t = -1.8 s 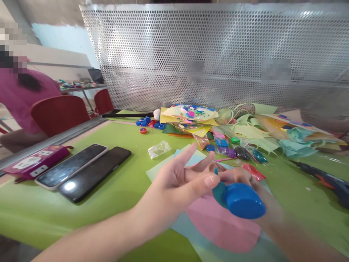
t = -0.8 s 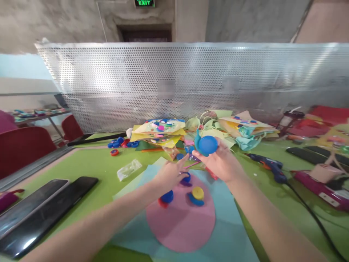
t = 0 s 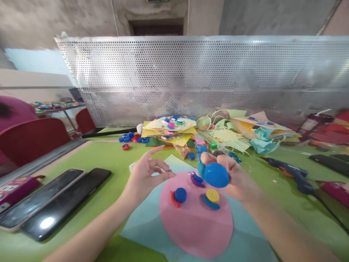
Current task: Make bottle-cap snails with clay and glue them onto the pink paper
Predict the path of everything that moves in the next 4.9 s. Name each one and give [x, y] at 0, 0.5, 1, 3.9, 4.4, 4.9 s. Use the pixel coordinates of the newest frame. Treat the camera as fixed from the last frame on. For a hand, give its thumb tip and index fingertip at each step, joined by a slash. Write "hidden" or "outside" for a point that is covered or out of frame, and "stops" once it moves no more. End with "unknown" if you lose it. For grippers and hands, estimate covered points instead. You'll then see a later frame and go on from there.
blue bottle-cap snail with teal clay body: [215, 175] [208, 203] [205, 207] hidden [203, 228] [202, 227]
left hand: [175, 170]/[163, 146] [176, 179]/[166, 152] [174, 177]/[166, 149] [166, 187]/[173, 154] [177, 202]/[164, 147] [176, 196]/[164, 157]
right hand: [228, 180]/[229, 177] [209, 194]/[220, 200] [217, 208]/[220, 207] unknown

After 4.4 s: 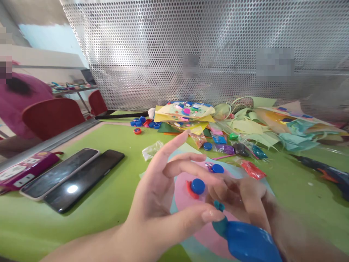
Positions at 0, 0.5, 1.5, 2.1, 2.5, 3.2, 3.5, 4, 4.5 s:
blue bottle-cap snail with teal clay body: [249, 241] [250, 241] [237, 243] [237, 244] [240, 245] [236, 246] [238, 249] [238, 248] [227, 246]
left hand: [222, 209]/[196, 131] [215, 198]/[195, 144] [209, 200]/[200, 149] [190, 161]/[191, 143] [214, 202]/[225, 194] [201, 174]/[211, 166] [213, 204]/[225, 188] [215, 211]/[229, 186] [194, 173]/[201, 153]
right hand: outside/[268, 233] [278, 259]/[271, 231] unknown

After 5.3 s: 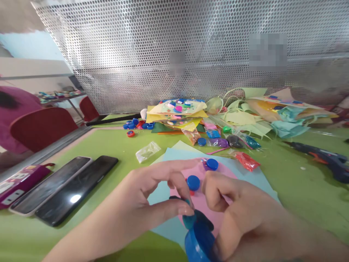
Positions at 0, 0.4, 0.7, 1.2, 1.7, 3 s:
blue bottle-cap snail with teal clay body: [199, 239] [196, 239] [187, 232] [192, 210] [183, 211] [184, 213]
small piece of teal clay: hidden hidden [186, 184] [185, 182] [177, 171] hidden
left hand: [189, 206]/[200, 165] [183, 231]/[203, 171] [184, 197]/[192, 155] [171, 182]/[175, 137] [178, 178]/[168, 133] [190, 168]/[186, 148]
right hand: outside outside/[212, 258] [200, 258]/[200, 254] [197, 235]/[204, 229] [185, 235]/[194, 219] [212, 167]/[198, 162]

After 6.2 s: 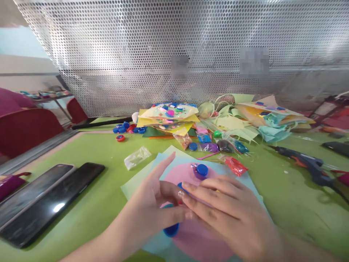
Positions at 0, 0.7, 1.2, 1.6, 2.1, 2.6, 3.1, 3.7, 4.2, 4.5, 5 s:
left hand: [194, 212]/[171, 155] [177, 174]/[163, 151] [173, 169]/[174, 152] [176, 171]/[172, 150] [171, 171]/[176, 157] [178, 177]/[179, 159] [181, 184]/[184, 165] [180, 182]/[184, 164] stops
right hand: [193, 209]/[180, 195] [213, 174]/[196, 163] [208, 176]/[219, 201] [206, 164]/[201, 170] [206, 164]/[202, 166] [207, 165]/[198, 156] [204, 165]/[197, 166] [220, 174]/[200, 170] [220, 177]/[201, 163] [221, 176]/[200, 159] [223, 177]/[202, 157]

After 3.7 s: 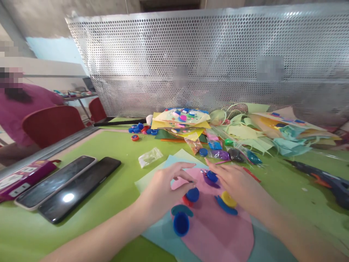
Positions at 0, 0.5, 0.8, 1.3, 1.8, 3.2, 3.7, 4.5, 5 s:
blue bottle-cap snail with teal clay body: [181, 222] [181, 222] [181, 222] [181, 222] [181, 222] [181, 222] [181, 222] [181, 222] [187, 237]
small piece of teal clay: hidden hidden hidden hidden hidden hidden hidden [191, 183] [186, 175]
left hand: [191, 183]/[196, 167] [194, 183]/[195, 167] [192, 181]/[194, 168] [192, 182]/[195, 169] [191, 181]/[195, 168] [202, 221]/[225, 175] [210, 223]/[233, 182] [192, 185]/[178, 143] [191, 181]/[179, 144]
right hand: [230, 181]/[210, 176] [230, 184]/[210, 169] [231, 184]/[210, 164] [233, 185]/[212, 163] [232, 182]/[212, 170] [207, 196]/[202, 159] [205, 203]/[201, 161] [201, 211]/[195, 187] [189, 254]/[196, 245]

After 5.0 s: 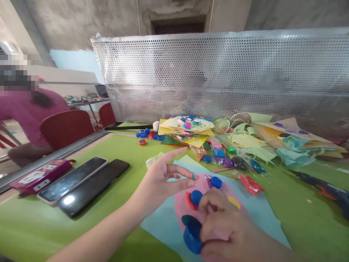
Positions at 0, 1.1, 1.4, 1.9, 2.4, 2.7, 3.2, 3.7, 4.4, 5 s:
blue bottle-cap snail with teal clay body: [193, 235] [219, 223] [227, 219] [225, 219] [223, 225] [223, 229] [250, 163] [257, 155] [233, 192] [233, 209]
small piece of teal clay: [193, 177] [208, 195] [207, 200] [207, 197] hidden hidden hidden hidden hidden hidden
left hand: [198, 182]/[187, 149] [210, 199]/[198, 160] [212, 203]/[196, 161] [212, 199]/[188, 155] [209, 195]/[180, 150] [196, 176]/[178, 147] [207, 185]/[210, 157] [222, 174]/[224, 159] [190, 174]/[182, 150] [190, 180]/[181, 149]

